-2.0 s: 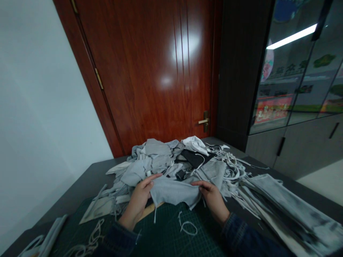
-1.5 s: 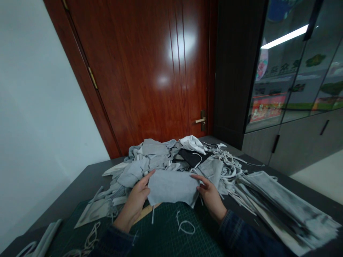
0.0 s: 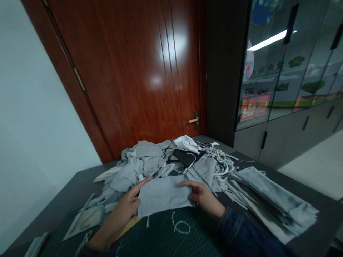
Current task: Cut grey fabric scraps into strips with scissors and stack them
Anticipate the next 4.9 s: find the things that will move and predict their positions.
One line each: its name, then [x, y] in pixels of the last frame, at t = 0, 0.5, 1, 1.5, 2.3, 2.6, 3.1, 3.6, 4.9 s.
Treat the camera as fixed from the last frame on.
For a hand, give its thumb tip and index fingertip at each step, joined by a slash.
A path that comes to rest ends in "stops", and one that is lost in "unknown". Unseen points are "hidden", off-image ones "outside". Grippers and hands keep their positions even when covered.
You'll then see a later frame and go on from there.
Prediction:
rectangular grey fabric panel: [165, 195] [171, 212] [173, 207] [179, 219] [185, 224] [179, 218] [179, 215] [186, 222] [179, 226]
left hand: [145, 204]/[150, 180] [154, 211]/[159, 203] [155, 208]/[160, 203] [169, 226]/[170, 223] [180, 209]/[182, 210] [176, 203]/[174, 205] [177, 200]/[171, 206] [179, 217]/[184, 216] [179, 204]/[181, 202]
right hand: [190, 200]/[180, 186] [194, 212]/[181, 203] [195, 201]/[185, 195] [188, 200]/[186, 201] [180, 199]/[187, 207] [184, 191]/[189, 196] [185, 191]/[188, 195] [184, 192]/[189, 197] [180, 197]/[185, 204]

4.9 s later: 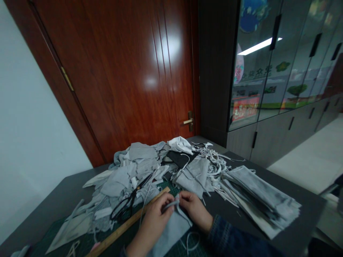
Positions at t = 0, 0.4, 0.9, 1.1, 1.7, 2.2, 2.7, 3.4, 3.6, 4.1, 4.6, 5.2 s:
rectangular grey fabric panel: [173, 229] [173, 233] [176, 234] [174, 234] [165, 224] [166, 224] [163, 227] [172, 234] [172, 235] [173, 236] [179, 233] [178, 231]
left hand: [172, 207]/[174, 205] [175, 212]/[173, 210] [172, 214]/[170, 209] [171, 210]/[167, 207] [160, 197]/[159, 197] [162, 195]/[154, 201] [166, 199]/[160, 200] [173, 206]/[169, 206] [173, 204]/[169, 203] [173, 207]/[172, 204] [174, 222]/[173, 219] [174, 219]/[171, 213]
right hand: [174, 199]/[179, 207] [174, 199]/[179, 205] [173, 203]/[176, 204] [173, 202]/[178, 196] [175, 199]/[179, 205] [177, 194]/[178, 200] [173, 210]/[177, 198] [172, 217]/[179, 206] [172, 219]/[180, 206] [173, 220]/[176, 207] [176, 198]/[179, 201] [178, 193]/[181, 196]

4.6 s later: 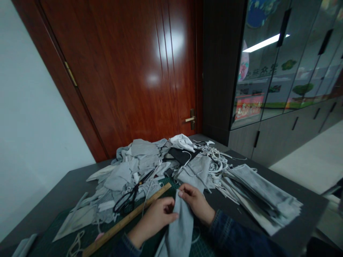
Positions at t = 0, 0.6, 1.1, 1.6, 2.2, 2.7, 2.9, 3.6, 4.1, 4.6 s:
rectangular grey fabric panel: [180, 227] [178, 224] [178, 221] [174, 217] [176, 209] [177, 207] [177, 211] [177, 222] [178, 217] [176, 225]
left hand: [175, 216]/[174, 214] [175, 213]/[172, 208] [173, 213]/[163, 211] [169, 210]/[165, 208] [169, 199]/[159, 205] [171, 204]/[166, 197] [170, 208]/[164, 204] [175, 204]/[175, 193] [177, 209]/[175, 194] [182, 208]/[172, 210]
right hand: [177, 193]/[180, 196] [180, 188]/[182, 192] [182, 186]/[185, 189] [186, 183]/[188, 187] [187, 181]/[190, 185] [188, 180]/[190, 183] [187, 180]/[189, 184] [180, 187]/[182, 188] stops

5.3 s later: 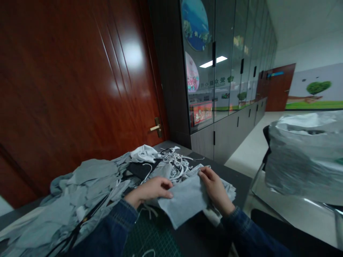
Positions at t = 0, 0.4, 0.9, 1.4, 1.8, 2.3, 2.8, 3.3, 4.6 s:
rectangular grey fabric panel: [184, 200] [207, 153] [209, 176] [212, 181] [201, 181] stops
left hand: [175, 192]/[175, 188] [189, 154]/[194, 152] [200, 172]/[207, 171] [209, 184]/[206, 171] [137, 200]/[145, 192] [79, 214]/[89, 208] [94, 202]/[101, 194] [84, 202]/[86, 202] [23, 237]/[28, 230]
right hand: [198, 172]/[198, 175] [225, 162]/[223, 161] [213, 183]/[208, 183] unknown

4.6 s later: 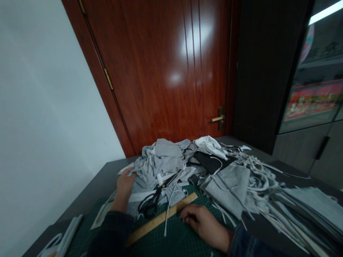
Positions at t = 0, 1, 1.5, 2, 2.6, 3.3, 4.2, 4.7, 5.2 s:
long narrow grey fabric scrap: hidden hidden hidden hidden hidden hidden [176, 152] [164, 169] [176, 186]
left hand: [134, 173]/[135, 170] [157, 175]/[160, 174] [164, 177]/[166, 169] [158, 168]/[162, 164] [167, 167]/[168, 160] [189, 160]/[193, 156] [172, 145]/[170, 140] [153, 160]/[152, 148] [166, 172]/[168, 163]
right hand: [190, 222]/[181, 222] [191, 223]/[181, 223] [190, 223]/[181, 222] [190, 223]/[180, 221] [190, 223]/[179, 221] [189, 221]/[178, 218] [192, 203]/[184, 200] [194, 198]/[188, 184] [184, 205]/[184, 207]

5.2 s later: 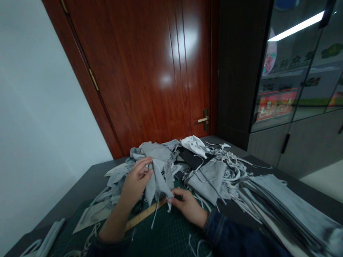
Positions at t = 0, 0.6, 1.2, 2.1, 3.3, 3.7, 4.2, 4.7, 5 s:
long narrow grey fabric scrap: [159, 181] [152, 188] [156, 203] [163, 188] [217, 167] stops
left hand: [151, 170]/[153, 162] [125, 187]/[129, 185] [141, 199]/[147, 196] unknown
right hand: [168, 199]/[168, 202] [185, 186]/[182, 183] [181, 191]/[178, 185] [176, 192]/[175, 182] [212, 163]/[210, 159] [180, 193]/[173, 194] [179, 200]/[170, 200] stops

